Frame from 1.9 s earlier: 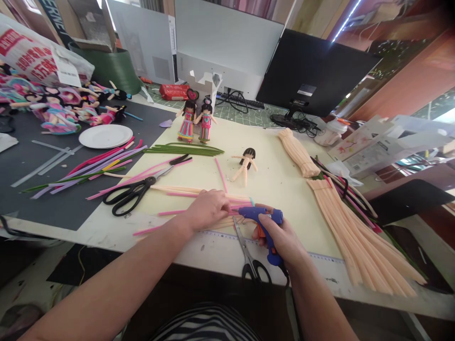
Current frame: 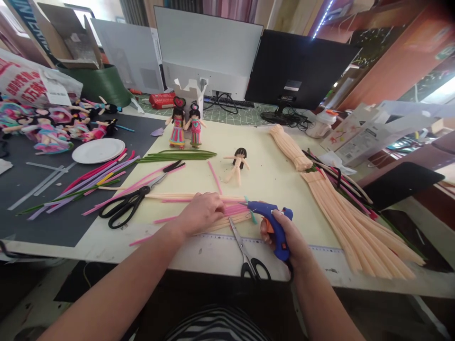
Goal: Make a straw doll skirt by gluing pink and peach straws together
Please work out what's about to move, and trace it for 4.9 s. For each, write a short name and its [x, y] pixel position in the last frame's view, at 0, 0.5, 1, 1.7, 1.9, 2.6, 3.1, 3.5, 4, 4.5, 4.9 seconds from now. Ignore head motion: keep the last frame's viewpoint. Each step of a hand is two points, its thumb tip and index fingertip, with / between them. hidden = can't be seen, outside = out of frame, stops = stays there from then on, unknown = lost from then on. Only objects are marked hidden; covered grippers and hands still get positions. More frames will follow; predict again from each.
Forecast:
blue hot glue gun: [274, 219] [276, 219] [269, 216] [256, 211] [253, 208] stops
left hand: [224, 213]/[223, 216] [224, 211]/[222, 213] [220, 200]/[216, 203] [223, 202]/[219, 205] stops
right hand: [273, 209]/[263, 223] [274, 210]/[262, 217] [265, 208]/[258, 203] [248, 204]/[249, 197] [245, 203]/[248, 196] [243, 202]/[245, 196] stops

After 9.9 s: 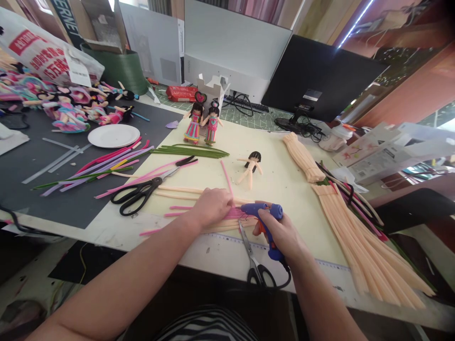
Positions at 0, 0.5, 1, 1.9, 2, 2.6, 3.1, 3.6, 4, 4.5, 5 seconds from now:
blue hot glue gun: [267, 215] [266, 215] [266, 215] [275, 217] [283, 215] [295, 218] [297, 219] [293, 214] [289, 211] [286, 208] [285, 210]
left hand: [230, 205]/[231, 208] [229, 205]/[232, 209] [229, 205]/[232, 209] [229, 205]/[232, 210] [229, 205]/[232, 210] [232, 200]/[229, 202] [234, 203]/[228, 205] [235, 191]/[236, 195] [234, 196]/[235, 198] [236, 200]/[238, 202] [232, 201]/[235, 204]
right hand: [259, 209]/[252, 207] [259, 209]/[252, 206] [259, 208]/[253, 206] [272, 206]/[259, 205] [283, 205]/[268, 215] [302, 211]/[286, 226] [300, 212]/[287, 224] [294, 206]/[278, 201] [288, 203]/[274, 198] [286, 201]/[271, 196] [284, 202]/[270, 196]

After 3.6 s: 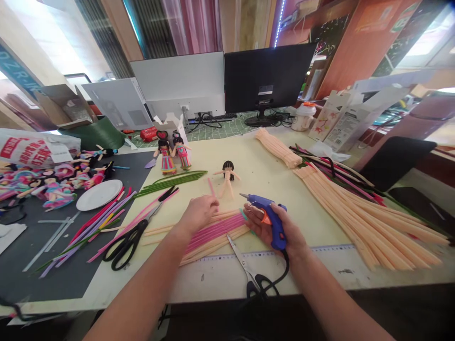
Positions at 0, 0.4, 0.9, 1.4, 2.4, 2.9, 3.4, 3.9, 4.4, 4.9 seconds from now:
blue hot glue gun: [271, 211] [268, 210] [264, 208] [265, 210] [265, 210] [265, 209] [265, 212] [247, 213] [241, 210] [240, 210]
left hand: [216, 207]/[219, 210] [216, 213]/[218, 214] [216, 216]/[220, 217] [214, 218]/[217, 220] [214, 214]/[214, 218] [217, 217]/[215, 224] [216, 218]/[214, 223] stops
right hand: [270, 203]/[253, 203] [265, 201]/[250, 202] [262, 201]/[248, 201] [262, 202]/[247, 201] [261, 202]/[249, 202] [261, 202]/[250, 201] [261, 206]/[254, 202] [237, 210]/[238, 200] [232, 209]/[233, 199] [232, 209]/[234, 199]

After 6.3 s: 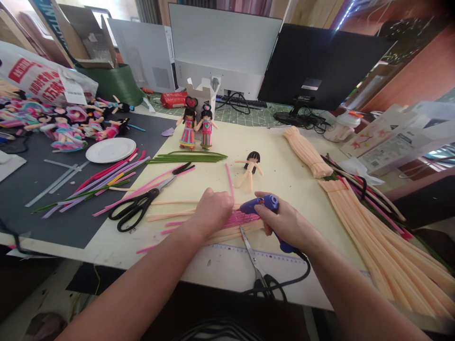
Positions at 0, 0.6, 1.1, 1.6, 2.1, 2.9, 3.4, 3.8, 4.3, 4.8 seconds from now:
blue hot glue gun: [265, 208] [270, 209] [271, 209] [277, 209] [279, 216] [273, 219] [272, 219] [271, 218] [277, 219] [287, 215]
right hand: [258, 206]/[256, 196] [262, 205]/[259, 196] [262, 204]/[259, 196] [268, 202]/[264, 194] [273, 204]/[264, 199] [267, 209]/[261, 204] [267, 209]/[261, 203] [265, 208]/[261, 204] [273, 207]/[263, 203] [284, 204]/[272, 201]

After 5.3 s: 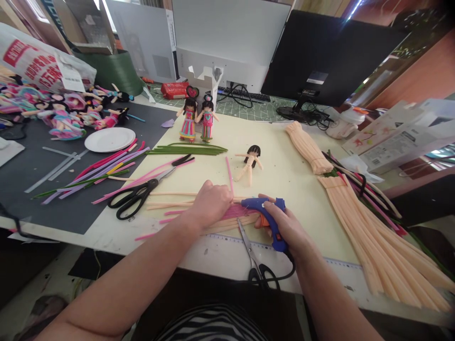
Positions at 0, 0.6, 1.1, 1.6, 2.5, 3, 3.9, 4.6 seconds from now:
left hand: [231, 199]/[227, 205] [232, 199]/[228, 204] [231, 191]/[231, 195] [233, 192]/[233, 194] [232, 198]/[230, 195] stops

